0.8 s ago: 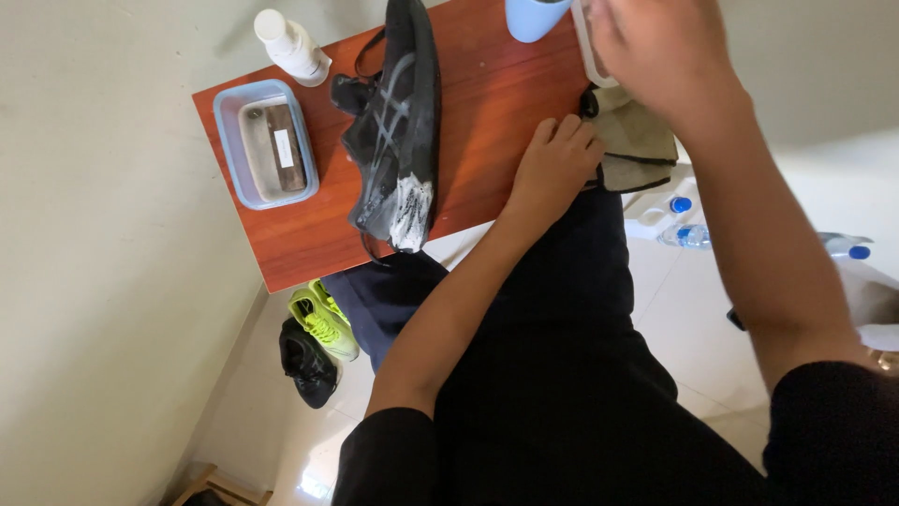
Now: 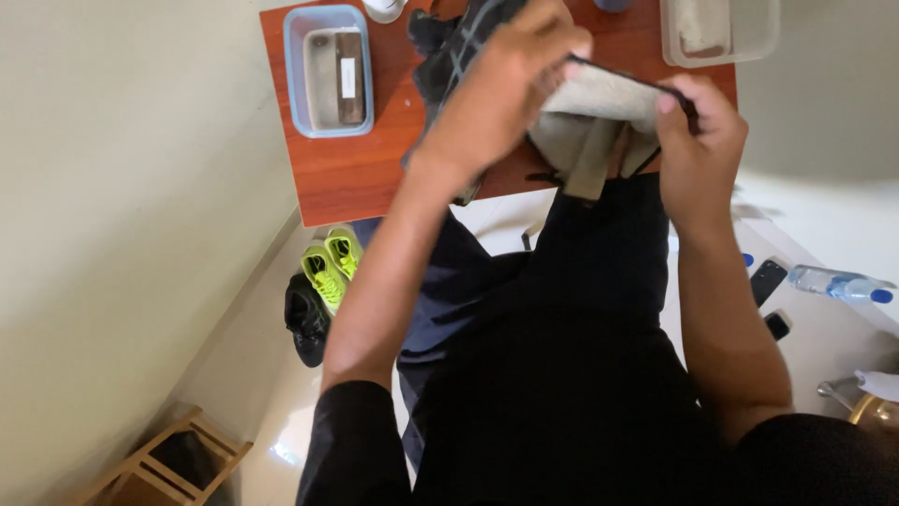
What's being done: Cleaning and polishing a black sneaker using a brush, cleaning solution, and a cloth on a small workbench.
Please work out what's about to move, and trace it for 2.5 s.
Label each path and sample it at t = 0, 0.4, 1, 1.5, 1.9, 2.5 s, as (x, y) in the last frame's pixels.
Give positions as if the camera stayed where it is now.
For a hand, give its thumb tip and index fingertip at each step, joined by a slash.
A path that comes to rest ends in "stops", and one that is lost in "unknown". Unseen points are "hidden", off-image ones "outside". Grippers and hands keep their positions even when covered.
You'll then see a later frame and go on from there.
beige cloth with dark trim: (597, 124) (520, 167) (522, 142) (531, 137) (522, 155) (515, 174)
black sneaker with gray stripes: (457, 63) (457, 63) (457, 63) (460, 81) (464, 84) (458, 97)
left hand: (565, 67)/(578, 73) (447, 74)/(457, 68) (457, 227)/(407, 112) (471, 207)/(414, 132) (467, 210)/(411, 131) (474, 201)/(412, 143)
right hand: (664, 99)/(650, 92) (497, 118)/(494, 115) (490, 131)/(464, 109) (465, 153)/(452, 144) (452, 179)/(448, 180) (455, 223)/(450, 227)

